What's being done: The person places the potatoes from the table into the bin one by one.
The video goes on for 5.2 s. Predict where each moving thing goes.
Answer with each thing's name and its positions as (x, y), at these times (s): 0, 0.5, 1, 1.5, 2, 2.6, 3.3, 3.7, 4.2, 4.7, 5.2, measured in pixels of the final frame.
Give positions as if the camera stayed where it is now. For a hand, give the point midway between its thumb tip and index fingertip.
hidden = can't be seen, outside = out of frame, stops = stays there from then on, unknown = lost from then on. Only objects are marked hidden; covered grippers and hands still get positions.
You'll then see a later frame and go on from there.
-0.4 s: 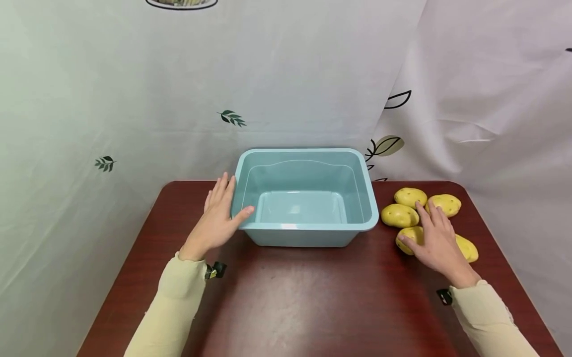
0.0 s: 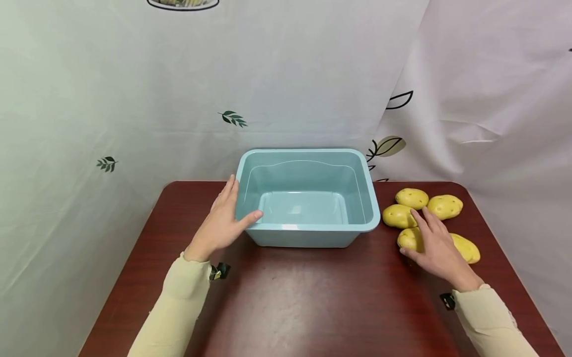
yellow oval potato: (415, 240) (415, 240) (414, 241) (411, 242) (408, 237) (406, 227) (407, 220) (406, 215) (405, 210) (401, 205) (394, 201)
right hand: (407, 231) (414, 241) (416, 243) (410, 244) (406, 241) (404, 231) (406, 223) (406, 218) (405, 215) (402, 209) (395, 206)

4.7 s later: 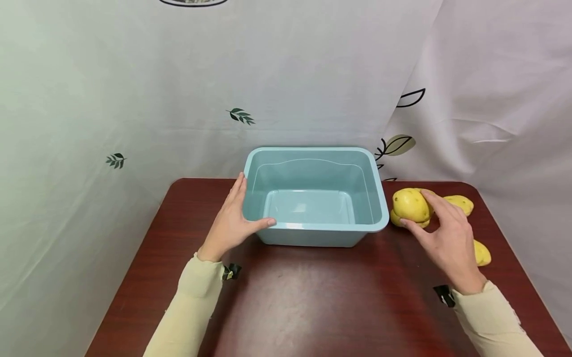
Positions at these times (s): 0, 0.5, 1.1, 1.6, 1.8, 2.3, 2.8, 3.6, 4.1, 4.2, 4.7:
yellow oval potato: (411, 205) (404, 201) (396, 197) (389, 197) (385, 197) (376, 196) (366, 195) (357, 196) (354, 197) (354, 198) (346, 211)
right hand: (412, 210) (405, 206) (395, 200) (388, 200) (384, 201) (374, 198) (363, 198) (354, 199) (350, 200) stops

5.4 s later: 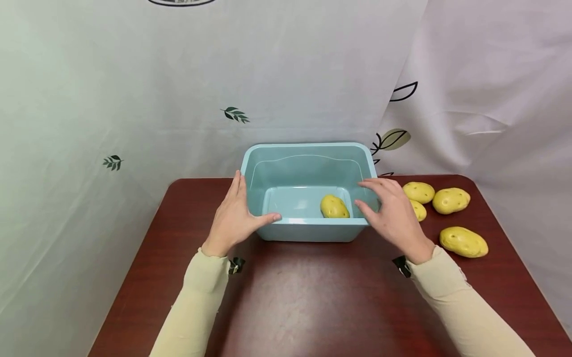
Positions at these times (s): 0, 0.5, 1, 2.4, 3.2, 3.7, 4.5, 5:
long yellow potato: (464, 242) (464, 242) (464, 242) (464, 242) (464, 242) (464, 242) (450, 240) (451, 242)
right hand: (356, 195) (376, 190) (394, 190) (430, 217) (441, 229) (446, 234) (453, 244) (459, 245)

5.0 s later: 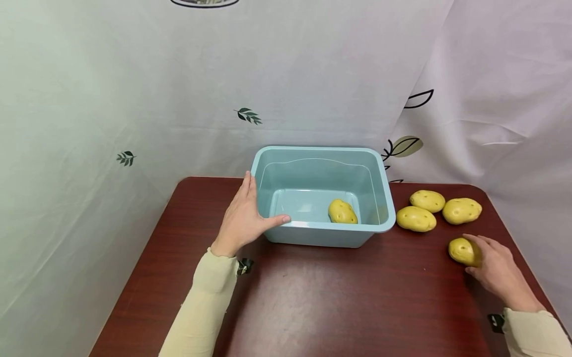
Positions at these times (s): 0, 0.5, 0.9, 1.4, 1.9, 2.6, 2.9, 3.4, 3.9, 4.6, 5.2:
long yellow potato: (467, 252) (467, 252) (466, 249) (464, 240) (460, 233) (457, 228) (453, 223) (446, 217) (438, 210) (426, 204) (418, 201)
right hand: (470, 256) (472, 255) (469, 251) (467, 240) (465, 233) (463, 226) (459, 222) (453, 217) (445, 211) (434, 204) (424, 202)

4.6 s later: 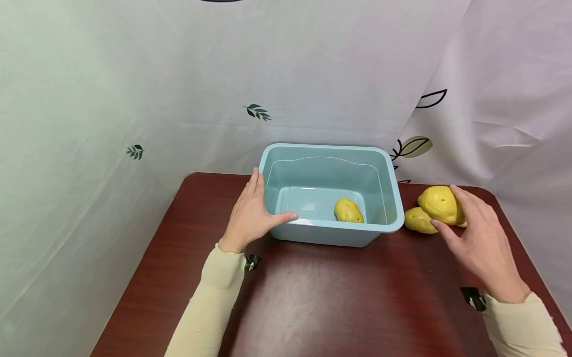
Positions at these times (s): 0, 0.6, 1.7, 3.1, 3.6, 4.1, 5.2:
long yellow potato: (442, 205) (432, 202) (407, 195) (369, 193) (363, 196) (362, 204) (353, 219)
right hand: (445, 206) (434, 203) (405, 198) (367, 196) (360, 199) (361, 200) (390, 197)

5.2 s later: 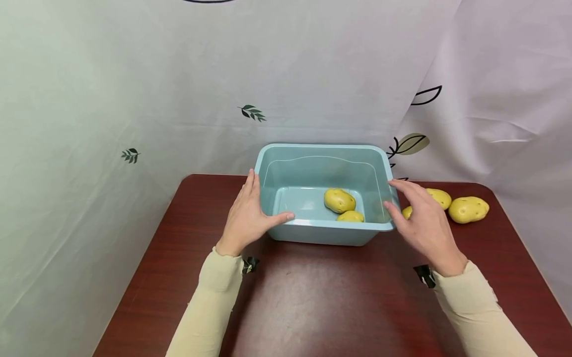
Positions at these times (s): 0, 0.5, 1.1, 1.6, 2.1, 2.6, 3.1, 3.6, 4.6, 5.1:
right hand: (386, 195) (402, 192) (414, 199) (419, 205) (420, 209) (420, 213) (418, 216) (418, 218) (421, 221) (421, 222)

